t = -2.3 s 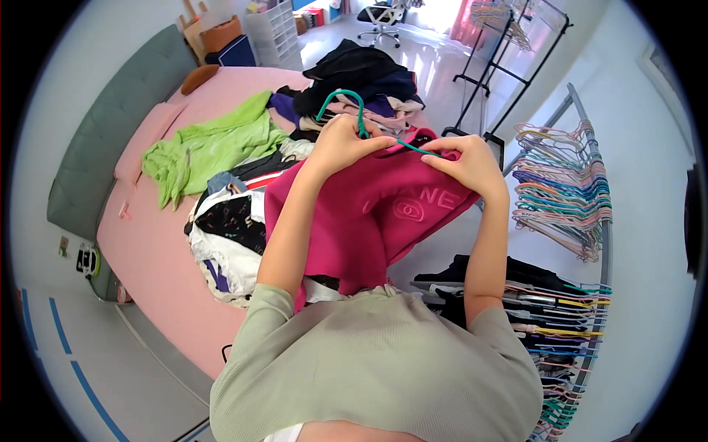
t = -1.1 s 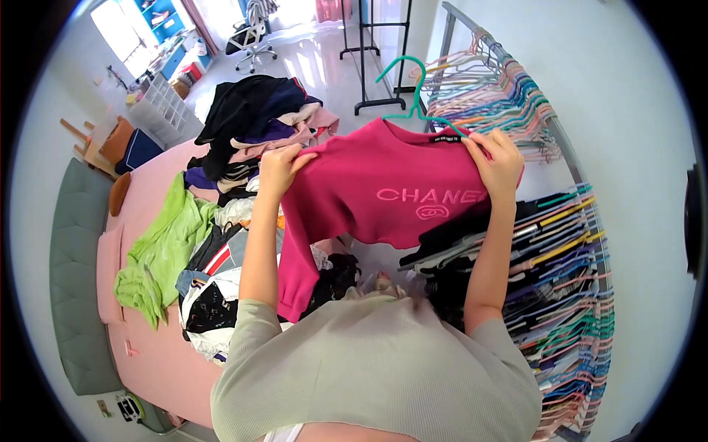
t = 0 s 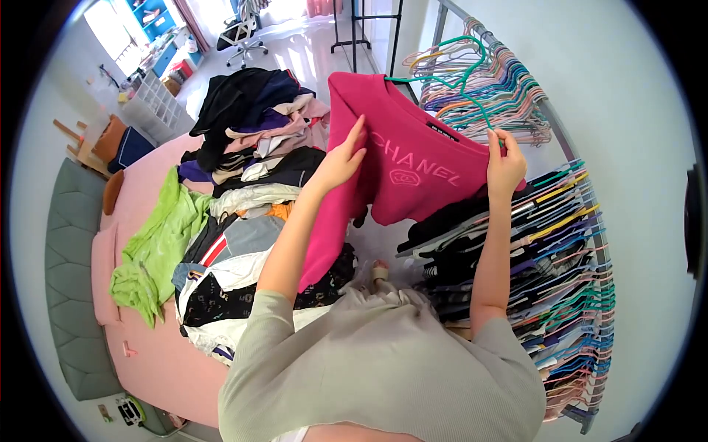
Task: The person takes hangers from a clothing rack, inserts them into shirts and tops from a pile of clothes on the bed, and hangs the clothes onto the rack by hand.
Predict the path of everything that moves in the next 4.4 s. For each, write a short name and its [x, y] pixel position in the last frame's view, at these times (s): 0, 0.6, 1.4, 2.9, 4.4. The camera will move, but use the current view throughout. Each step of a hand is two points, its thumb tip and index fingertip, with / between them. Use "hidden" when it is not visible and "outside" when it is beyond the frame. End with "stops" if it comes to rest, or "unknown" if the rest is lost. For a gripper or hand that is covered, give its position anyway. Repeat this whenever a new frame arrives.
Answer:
magenta Chanel top: [400, 160] [410, 165] [350, 220] [487, 168] [482, 169]
green plastic hanger: [456, 91] [410, 94] [385, 152] [541, 139] [551, 169]
left hand: [365, 153]/[360, 117] [388, 137]/[384, 112] [330, 209]/[345, 179] [465, 167]/[486, 149] [487, 162]/[499, 151]
right hand: [491, 133]/[494, 134] [446, 142]/[437, 135] [379, 174]/[357, 169] [517, 145]/[519, 132] [506, 133]/[529, 132]

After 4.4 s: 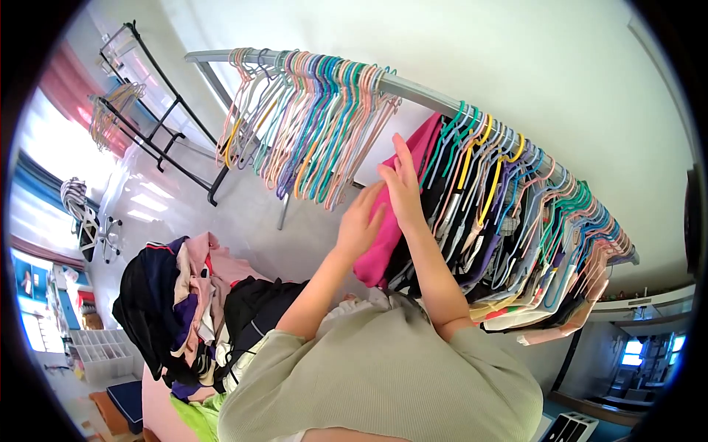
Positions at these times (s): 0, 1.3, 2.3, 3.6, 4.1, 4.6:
cream hanger: hidden [385, 119] [340, 265] outside outside outside
left hand: [385, 209]/[385, 185] [339, 176]/[338, 167] [303, 345]/[304, 338] outside outside outside
right hand: [379, 168]/[398, 135] [398, 135]/[382, 123] [355, 310]/[327, 258] outside outside outside

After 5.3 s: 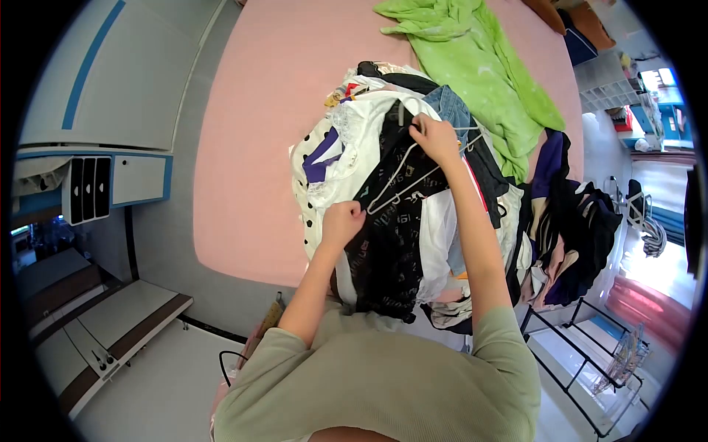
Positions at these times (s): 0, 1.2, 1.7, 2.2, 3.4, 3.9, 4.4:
cream hanger: [423, 157] [486, 438] outside [471, 402] [482, 401] [479, 396] [481, 419]
black lettered top: [393, 215] [461, 301] [448, 332] [439, 305] [430, 306] [430, 308] [428, 320]
left hand: [363, 214]/[351, 217] [474, 367]/[481, 365] [455, 399]/[458, 404] [464, 374]/[484, 374] [452, 389]/[475, 394] [471, 372]/[481, 377] [454, 402]/[473, 398]
right hand: [410, 129]/[417, 125] [522, 436]/[519, 436] outside [492, 413]/[487, 412] [500, 392]/[487, 397] [492, 389]/[481, 393] [496, 423]/[499, 418]

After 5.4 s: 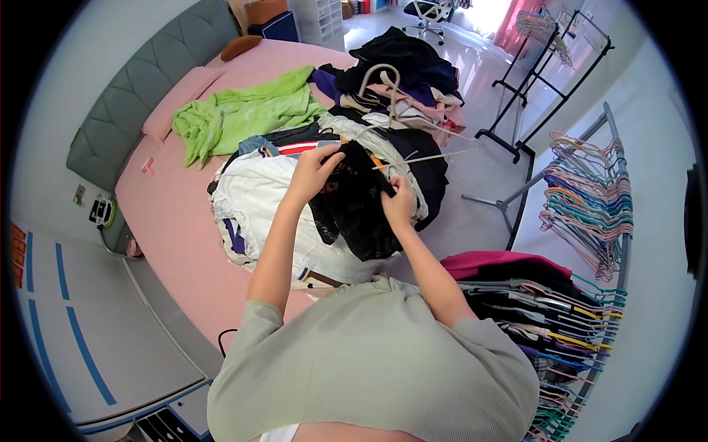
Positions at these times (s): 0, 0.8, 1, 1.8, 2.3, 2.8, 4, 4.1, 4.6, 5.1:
cream hanger: [394, 130] [379, 116] [387, 121] [372, 122] [366, 146] [373, 150] [580, 160] [581, 166] [556, 156] [535, 146]
black lettered top: [356, 204] [352, 201] [354, 203] [352, 204] [369, 202] [375, 209] [525, 198] [532, 205] [527, 182] [508, 157]
left hand: [342, 157]/[340, 151] [324, 150]/[326, 148] [332, 154]/[332, 151] [321, 154]/[325, 151] [317, 180]/[319, 179] [324, 178]/[325, 176] [515, 122]/[514, 116] [524, 131]/[523, 124] [518, 128]/[521, 125] [501, 160]/[502, 161]
right hand: [384, 190]/[393, 184] [382, 186]/[376, 179] [374, 174]/[377, 167] [397, 201]/[392, 193] [454, 165]/[448, 147] [426, 157]/[422, 153] [598, 199]/[601, 198] [597, 204]/[600, 203] [568, 193]/[563, 191] [521, 168]/[522, 159]

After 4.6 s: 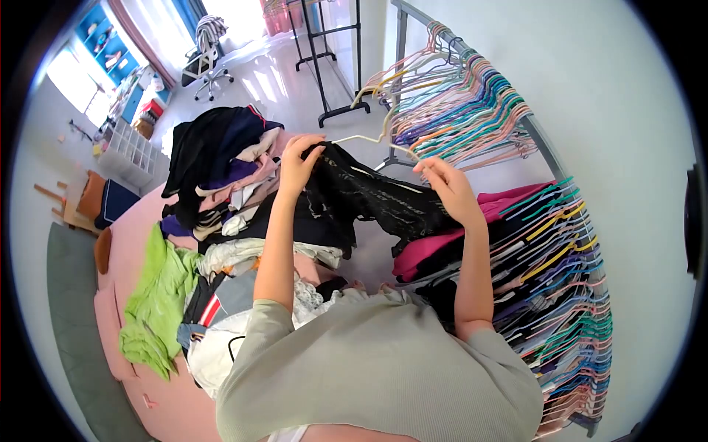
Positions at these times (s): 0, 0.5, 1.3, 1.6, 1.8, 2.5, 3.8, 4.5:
cream hanger: [379, 146] [352, 149] [330, 190] [370, 191] [405, 188] [519, 166] [549, 188] hidden
black lettered top: [376, 197] [334, 176] [307, 238] [340, 234] [369, 225] [471, 210] [505, 193] [505, 193]
left hand: [322, 149]/[322, 142] [337, 191]/[340, 189] [295, 224]/[300, 215] [322, 216]/[327, 210] [351, 209]/[357, 204] [460, 199]/[472, 182] [475, 187]/[487, 176] [463, 160]/[469, 152]
right hand: [426, 170]/[419, 170] [358, 188]/[352, 175] [308, 210]/[309, 198] [338, 208]/[341, 193] [371, 202]/[373, 187] [492, 179]/[491, 164] [505, 163]/[509, 152] [514, 146]/[505, 142]

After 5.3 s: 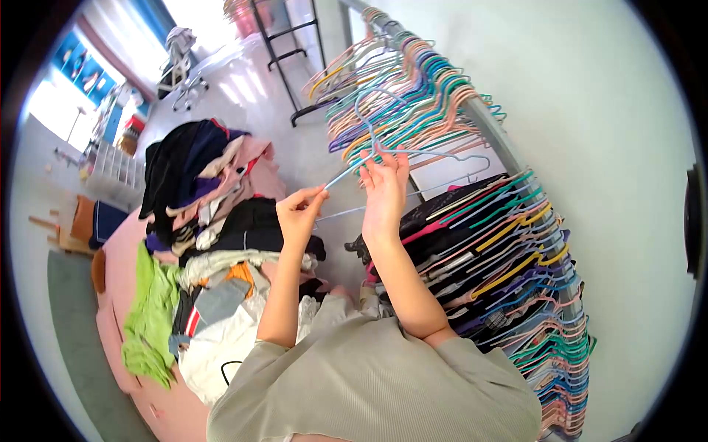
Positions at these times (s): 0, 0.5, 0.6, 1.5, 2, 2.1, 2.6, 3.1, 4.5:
light blue hanger: [382, 164] [281, 240] [257, 269] [215, 410] [199, 387] [197, 386] [211, 388] [197, 377] [237, 413]
white lace-collar blouse: [232, 343] [232, 343] [232, 343] [232, 343] [232, 343] [232, 343] [257, 348] [254, 344] [265, 354]
left hand: [323, 194]/[323, 187] [246, 277]/[243, 269] [234, 307]/[232, 301] [221, 420]/[211, 416] [226, 400]/[225, 396] [228, 401]/[226, 399] [240, 402]/[234, 404] [242, 399]/[240, 398] [251, 414]/[249, 417]
right hand: [380, 164]/[397, 147] [266, 255]/[286, 215] [245, 283]/[260, 245] [201, 412]/[207, 404] [197, 395]/[196, 396] [195, 392]/[195, 395] [214, 398]/[207, 401] [193, 384]/[190, 383] [229, 417]/[226, 416]

